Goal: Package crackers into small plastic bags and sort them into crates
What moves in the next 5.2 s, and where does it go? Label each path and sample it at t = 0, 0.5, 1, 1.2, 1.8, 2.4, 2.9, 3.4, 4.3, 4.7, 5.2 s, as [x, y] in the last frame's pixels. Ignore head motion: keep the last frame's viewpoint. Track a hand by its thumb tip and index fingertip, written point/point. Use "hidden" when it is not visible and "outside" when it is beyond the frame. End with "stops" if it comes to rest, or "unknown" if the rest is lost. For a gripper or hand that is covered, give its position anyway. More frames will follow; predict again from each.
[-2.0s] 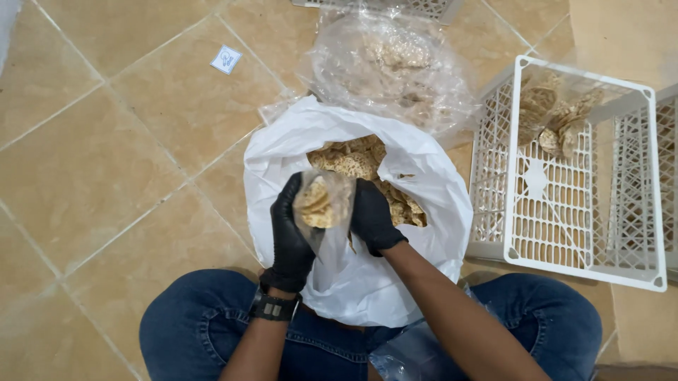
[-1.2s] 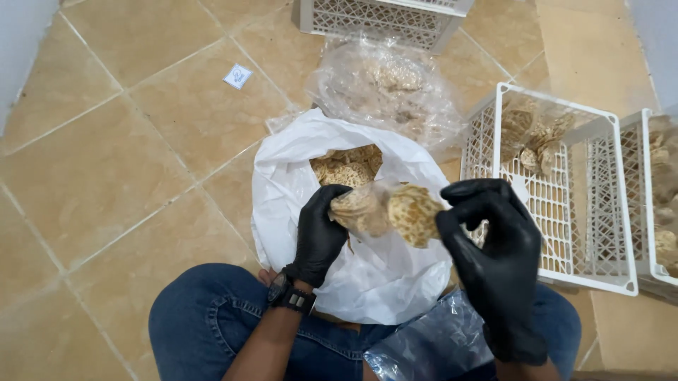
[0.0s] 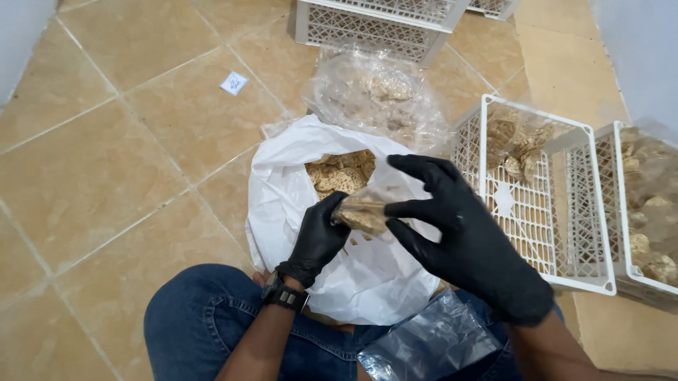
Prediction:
small clear bag of crackers: [366, 213] [343, 204] [342, 203] [343, 205] [357, 216] [364, 216] [337, 205] [350, 212] [355, 212] [355, 212] [380, 224]
round cracker: hidden hidden hidden hidden [407, 227] [368, 213] hidden hidden hidden hidden hidden
round cracker: hidden hidden hidden hidden hidden hidden hidden hidden [382, 219] [358, 213] hidden
left hand: [349, 216]/[356, 207] [342, 206]/[332, 182] [341, 193]/[336, 180] [342, 198]/[338, 181] [343, 213]/[350, 197] [350, 220]/[359, 204] [340, 210]/[328, 183] [351, 217]/[339, 187] [341, 213]/[348, 198] [347, 215]/[351, 205] [366, 234]/[369, 210]
right hand: [389, 222]/[385, 212] [373, 220]/[372, 211] [364, 214]/[365, 204] [367, 215]/[369, 202] [432, 239]/[432, 239] [396, 222]/[388, 213] [370, 225]/[373, 215] [362, 221]/[370, 210] [409, 221]/[406, 201] [378, 218]/[370, 197] [370, 236]/[379, 188]

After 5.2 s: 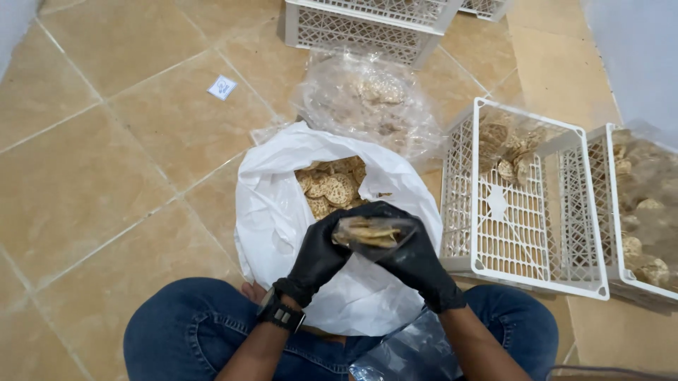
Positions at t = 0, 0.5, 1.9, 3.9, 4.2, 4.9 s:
small clear bag of crackers: [372, 233] [380, 224] [598, 200] [504, 155] [499, 155] [493, 153]
left hand: [359, 243]/[361, 218] [373, 245]/[371, 225] [549, 232]/[532, 197] unknown
right hand: [362, 246]/[371, 197] [403, 191]/[379, 191] [562, 194]/[624, 181] [527, 152]/[527, 156] [523, 142]/[525, 145] [517, 144]/[519, 157]

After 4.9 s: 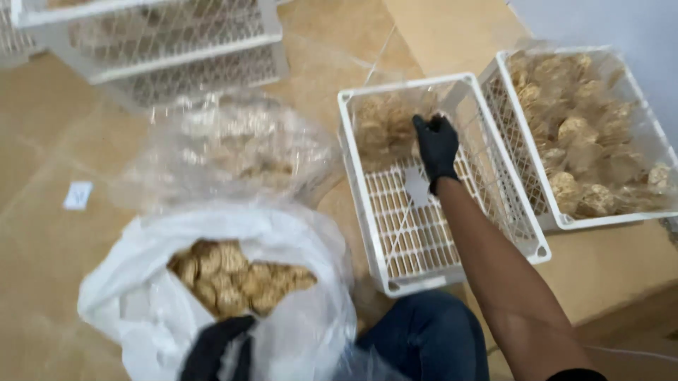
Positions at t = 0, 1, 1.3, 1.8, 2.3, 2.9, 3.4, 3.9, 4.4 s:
small clear bag of crackers: [398, 133] [383, 155] stops
empty small clear plastic bag: hidden outside outside outside outside [316, 348] outside outside outside
left hand: [247, 338]/[249, 318] outside/[327, 376] outside outside outside/[278, 357] outside/[245, 367] outside [225, 369]/[241, 361] outside
right hand: [415, 118]/[424, 129] outside/[360, 372] [384, 365]/[390, 341] [433, 331]/[437, 331] [406, 321]/[409, 329] [407, 349]/[409, 342] outside/[267, 373] [267, 373]/[262, 368] [255, 368]/[260, 362]

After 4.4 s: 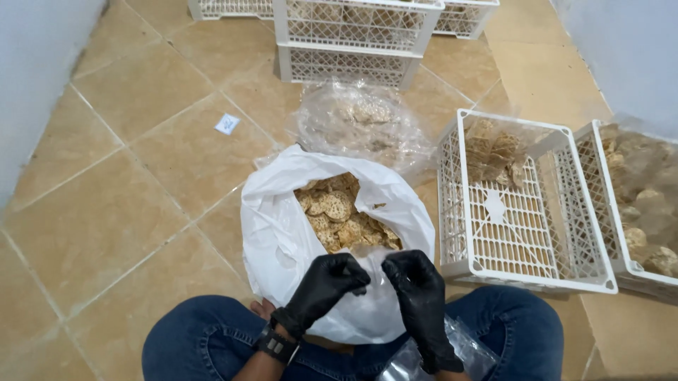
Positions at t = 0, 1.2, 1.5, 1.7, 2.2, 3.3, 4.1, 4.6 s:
empty small clear plastic bag: [373, 282] [369, 279] [379, 284] [378, 281] [371, 279] [375, 276] [344, 248] [350, 272]
left hand: [368, 279]/[365, 279] [370, 271]/[343, 269] [382, 297]/[385, 292] [377, 293]/[371, 290] [381, 290]/[359, 284] [383, 298]/[371, 279] [356, 256]/[337, 231] [342, 275]/[339, 279]
right hand: [384, 266]/[389, 262] [384, 251]/[377, 248] [388, 246]/[394, 235] [400, 264]/[402, 236] [377, 286]/[371, 270] [386, 271]/[385, 268] [358, 263]/[363, 268] [350, 280]/[365, 242]

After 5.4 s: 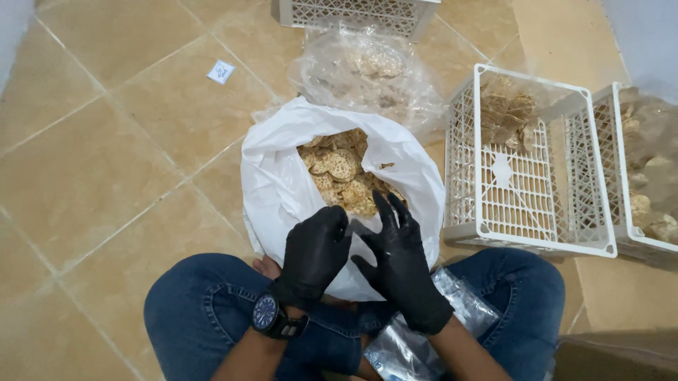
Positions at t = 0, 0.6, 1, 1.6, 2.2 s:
empty small clear plastic bag: [358, 231] [349, 222] [345, 218] [362, 229] [366, 232]
round cracker: hidden hidden hidden [394, 185] [374, 240]
left hand: [346, 227]/[340, 227] [331, 222]/[329, 221] [329, 213]/[332, 220] [353, 219]/[344, 225] [354, 219]/[347, 226]
right hand: [354, 257]/[354, 227] [351, 181]/[354, 171] [344, 168]/[356, 167] [406, 191]/[409, 191] [387, 250]/[389, 243]

